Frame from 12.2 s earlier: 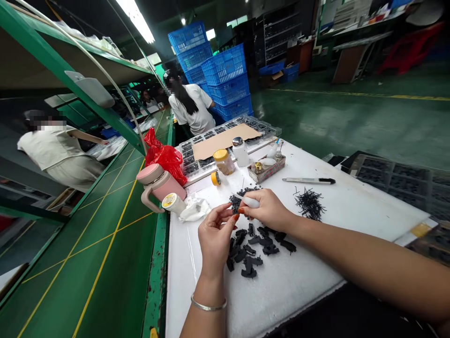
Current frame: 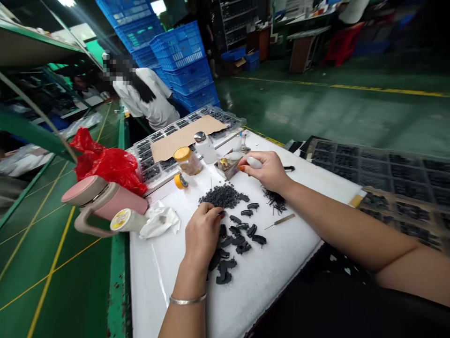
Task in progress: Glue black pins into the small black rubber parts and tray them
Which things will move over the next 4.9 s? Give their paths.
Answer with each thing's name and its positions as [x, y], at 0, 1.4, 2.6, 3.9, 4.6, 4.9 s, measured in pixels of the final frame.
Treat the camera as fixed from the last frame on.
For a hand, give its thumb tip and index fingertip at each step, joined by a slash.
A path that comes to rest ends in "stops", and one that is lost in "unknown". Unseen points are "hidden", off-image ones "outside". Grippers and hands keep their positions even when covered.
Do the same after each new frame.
small white glue bottle: [253, 162] [224, 171] [230, 194] [222, 203] [227, 176] [227, 180]
black rubber part: hidden [193, 218] [203, 219] [205, 214] [197, 215] [197, 216]
left hand: [219, 215]/[223, 211] [197, 223]/[190, 208] [206, 225]/[201, 218] [209, 222]/[202, 214] [198, 218]/[194, 215] [198, 219]/[197, 215]
right hand: [241, 167]/[240, 167] [221, 185]/[218, 185] [214, 200]/[219, 199] [210, 216]/[212, 214] [217, 182]/[212, 168] [218, 191]/[220, 175]

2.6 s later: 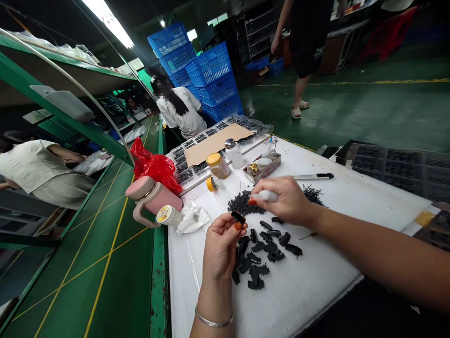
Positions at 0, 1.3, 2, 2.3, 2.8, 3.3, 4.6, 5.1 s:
small white glue bottle: [266, 196] [256, 205] [261, 179] [265, 181] [262, 198] [261, 200] stops
left hand: [242, 224]/[236, 217] [245, 222]/[236, 214] [234, 217]/[229, 214] [234, 218]/[232, 214] [237, 219]/[235, 215] stops
right hand: [251, 200]/[254, 200] [245, 216]/[246, 215] [253, 184]/[246, 171] [256, 192]/[257, 177] [253, 211]/[256, 199] [252, 207]/[253, 200] stops

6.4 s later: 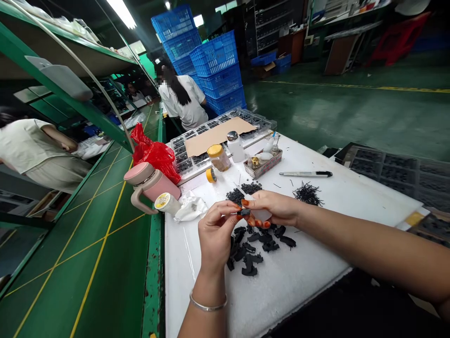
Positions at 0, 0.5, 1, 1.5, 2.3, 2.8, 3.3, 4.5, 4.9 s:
small white glue bottle: [259, 212] [257, 197] [258, 194] [262, 187] [256, 193] [257, 194] [265, 193] [262, 208] [262, 207]
black rubber part: [244, 212] [248, 212] [240, 205] [254, 203] [241, 204] [240, 207] [245, 207] [243, 221] [243, 221]
tiny black pin piece: hidden hidden hidden hidden hidden hidden [227, 219] [236, 216] [236, 216]
left hand: [242, 214]/[240, 212] [236, 211]/[232, 203] [243, 213]/[231, 198] [224, 204]/[219, 198] [231, 212]/[234, 212] unknown
right hand: [241, 206]/[248, 217] [245, 206]/[249, 208] [240, 207]/[245, 205] [244, 198]/[251, 201] [244, 201]/[249, 204] [243, 204]/[249, 207] [243, 201]/[251, 204] [246, 220]/[255, 223] [246, 220]/[255, 224]

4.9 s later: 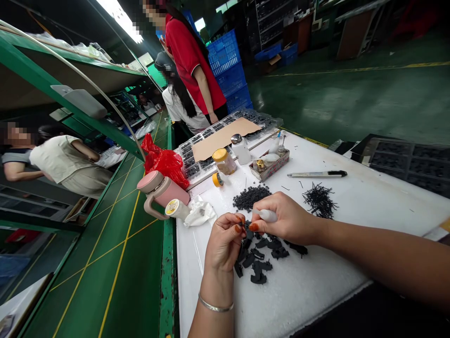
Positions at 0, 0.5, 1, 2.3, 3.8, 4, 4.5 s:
small white glue bottle: [267, 215] [267, 216] [266, 215] [261, 212] [264, 207] stops
black rubber part: [248, 229] [248, 230] [249, 228] [246, 226] [246, 215] stops
left hand: [243, 225]/[238, 221] [244, 226]/[238, 222] [246, 226]/[239, 223] [242, 220]/[239, 219] [252, 223]/[244, 212] stops
right hand: [250, 229]/[260, 232] [251, 228]/[260, 232] [253, 225]/[262, 231] [251, 224]/[257, 227] [248, 217]/[257, 221] stops

